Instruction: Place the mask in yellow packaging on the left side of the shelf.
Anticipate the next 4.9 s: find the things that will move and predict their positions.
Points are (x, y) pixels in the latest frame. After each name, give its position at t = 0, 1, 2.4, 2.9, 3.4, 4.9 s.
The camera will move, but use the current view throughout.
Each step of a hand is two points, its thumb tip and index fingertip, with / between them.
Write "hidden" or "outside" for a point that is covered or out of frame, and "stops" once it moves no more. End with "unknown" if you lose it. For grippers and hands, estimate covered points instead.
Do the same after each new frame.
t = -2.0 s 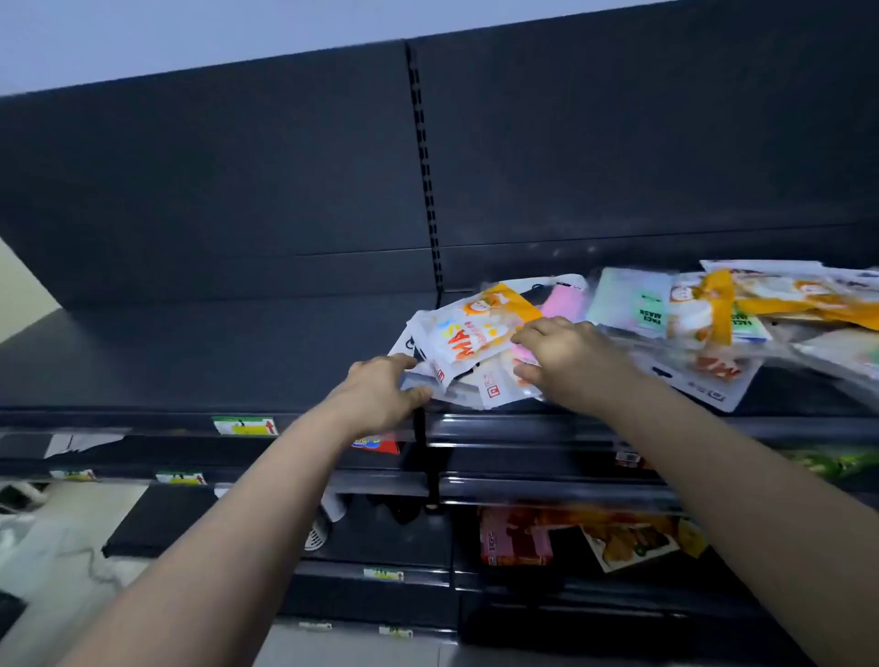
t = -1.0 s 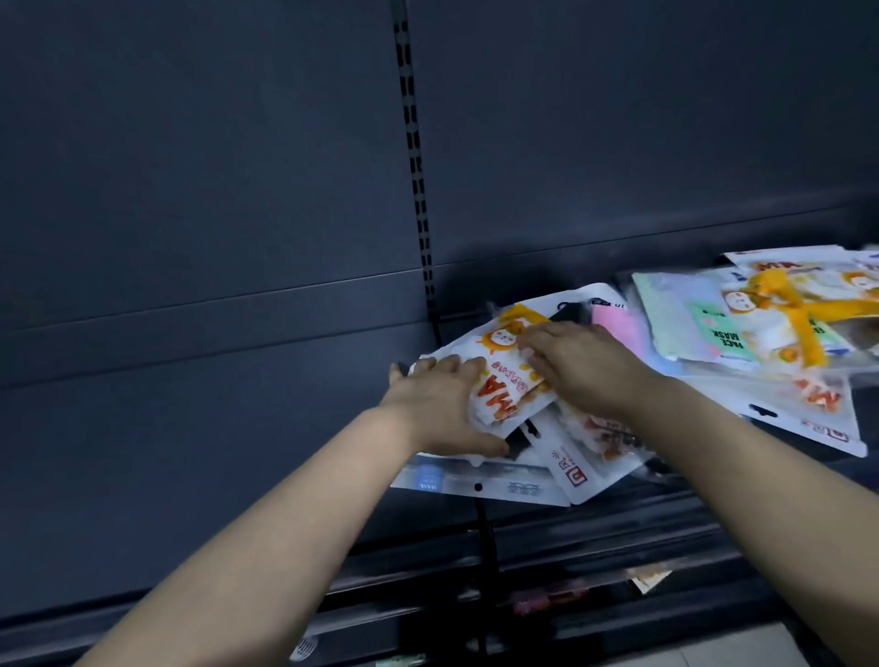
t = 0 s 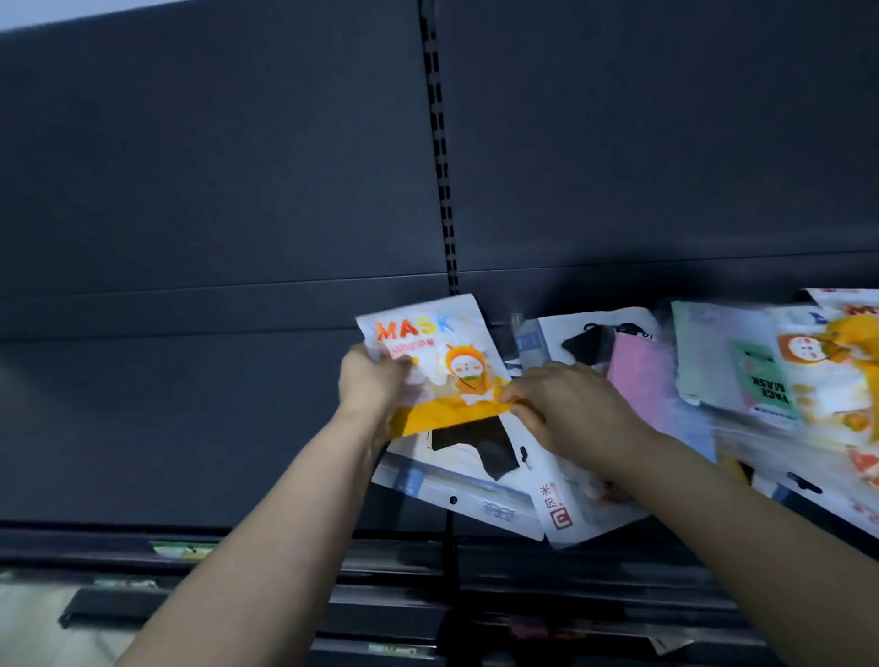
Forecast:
yellow and white mask packet: (434, 364) (292, 366) (228, 380) (155, 417) (9, 421) (119, 418)
black mask packet: (464, 465) (410, 438) (392, 385) (319, 393) (278, 412) (272, 415)
pink and blue mask pack: (657, 388) (657, 388) (657, 388) (657, 388) (657, 388) (592, 409)
left hand: (406, 361)/(401, 357) (268, 355)/(261, 342) (221, 358)/(203, 325) (235, 409)/(255, 375) (152, 395)/(186, 362) (546, 373)/(532, 373)
right hand: (511, 402)/(495, 397) (436, 406)/(432, 373) (434, 350)/(445, 311) (369, 364)/(386, 328) (325, 396)/(340, 365) (630, 414)/(624, 406)

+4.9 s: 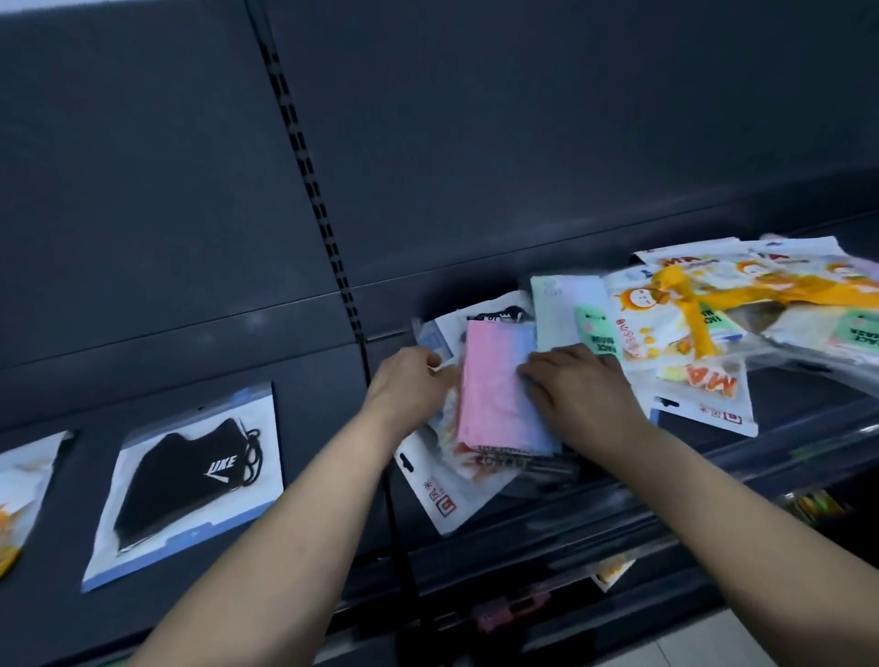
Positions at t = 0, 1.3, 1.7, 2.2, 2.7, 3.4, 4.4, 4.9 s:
pink and blue mask pack: (503, 388) (355, 385) (324, 406) (411, 393) stops
yellow and white mask packet: (453, 468) (491, 432) (496, 417) (538, 343) (355, 395) outside outside hidden
left hand: (455, 364)/(444, 368) (329, 364)/(314, 362) (303, 383)/(284, 385) (371, 352)/(347, 351) (317, 384)/(309, 385) outside (295, 391)/(299, 369) (585, 335)/(578, 320)
right hand: (534, 382)/(527, 378) (453, 442)/(469, 354) (468, 391)/(502, 351) (564, 300)/(568, 298) (416, 352)/(420, 349) (136, 491)/(122, 478) (370, 400)/(362, 388) (678, 358)/(656, 336)

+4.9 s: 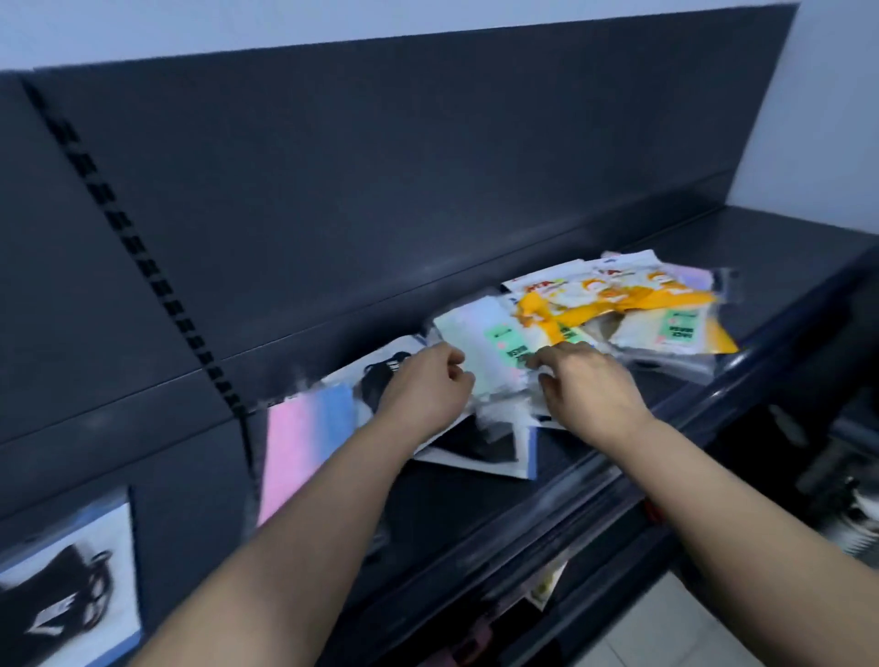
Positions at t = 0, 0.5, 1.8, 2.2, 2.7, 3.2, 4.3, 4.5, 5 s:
yellow and white mask packet: (536, 319) (536, 319) (587, 249) (496, 304) (478, 324) (470, 321) outside outside outside
yellow and white mask packet: (570, 293) (570, 293) hidden (573, 293) (552, 312) (545, 278) (17, 638) outside outside
pale green face mask pack: (488, 344) (472, 360) (487, 379) stops
left hand: (466, 370)/(460, 356) (474, 357)/(445, 361) (566, 277)/(569, 291) (475, 321)/(467, 320) (447, 343)/(442, 334) (433, 336)/(426, 330) outside outside outside
right hand: (548, 377)/(529, 360) (560, 338)/(566, 316) (598, 283)/(596, 281) (604, 304)/(588, 287) (565, 315)/(586, 281) (603, 250)/(591, 258) (151, 553)/(30, 523) (84, 574)/outside outside

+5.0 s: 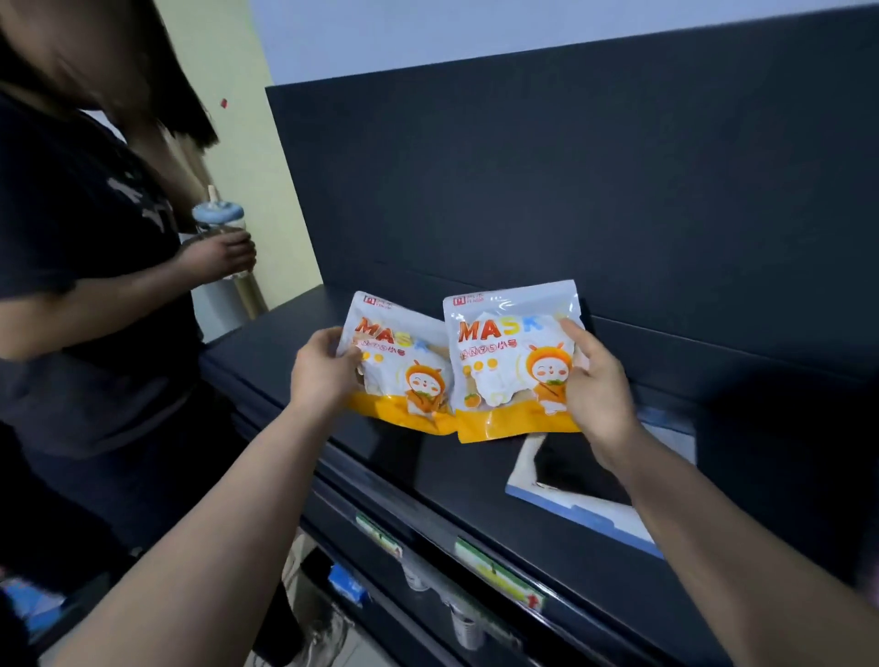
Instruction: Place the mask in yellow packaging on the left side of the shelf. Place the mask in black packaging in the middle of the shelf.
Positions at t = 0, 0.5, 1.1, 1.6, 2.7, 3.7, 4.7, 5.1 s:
yellow and white mask packet: (398, 364) (379, 378) (384, 316) (384, 316) hidden hidden hidden hidden
yellow and white mask packet: (515, 362) (474, 374) (396, 373) (383, 357) stops
left hand: (349, 347)/(341, 332) (385, 389)/(389, 358) (350, 399)/(369, 359) (418, 381)/(436, 359) outside unknown
right hand: (578, 383)/(563, 321) (487, 384)/(497, 340) (375, 385)/(392, 362) (450, 406)/(464, 384) unknown

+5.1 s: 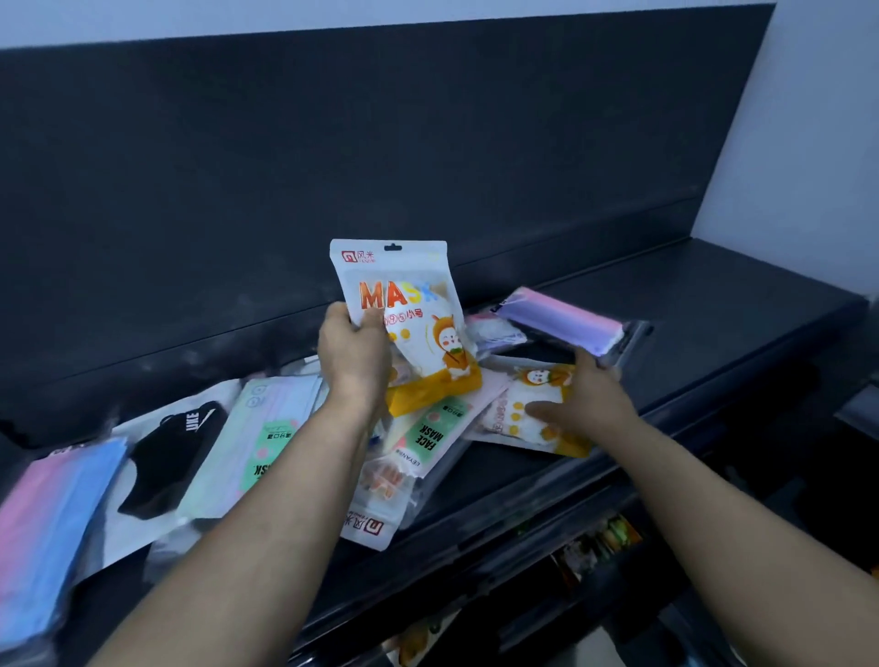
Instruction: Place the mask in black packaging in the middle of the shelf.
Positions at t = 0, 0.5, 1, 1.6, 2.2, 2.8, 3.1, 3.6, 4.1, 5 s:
yellow and white mask packet: (405, 325) (447, 336) (437, 365) (440, 383) outside hidden hidden hidden outside hidden
yellow and white mask packet: (533, 406) (548, 405) (552, 426) (606, 312) (178, 580) outside outside outside outside outside
left hand: (373, 304)/(376, 311) (410, 315)/(418, 321) (384, 341)/(388, 347) (349, 363)/(359, 372) outside unknown
right hand: (527, 404)/(576, 350) (569, 385)/(587, 360) (548, 413)/(601, 394) (650, 297)/(650, 287) (246, 510)/(219, 466) outside outside outside outside outside

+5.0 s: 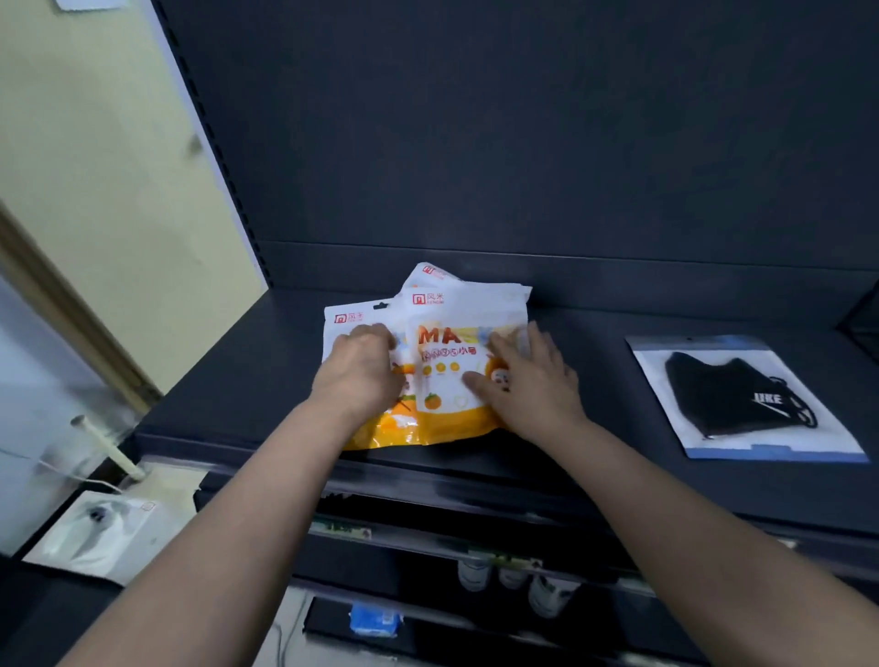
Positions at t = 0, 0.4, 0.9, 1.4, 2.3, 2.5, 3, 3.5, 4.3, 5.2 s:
yellow and white mask packet: (460, 360) (493, 386) (493, 386) hidden hidden hidden hidden hidden hidden hidden
left hand: (400, 368)/(391, 336) (496, 342)/(494, 321) outside outside outside outside outside outside outside outside
right hand: (464, 370)/(488, 327) (543, 378)/(535, 347) outside outside outside outside outside outside outside outside

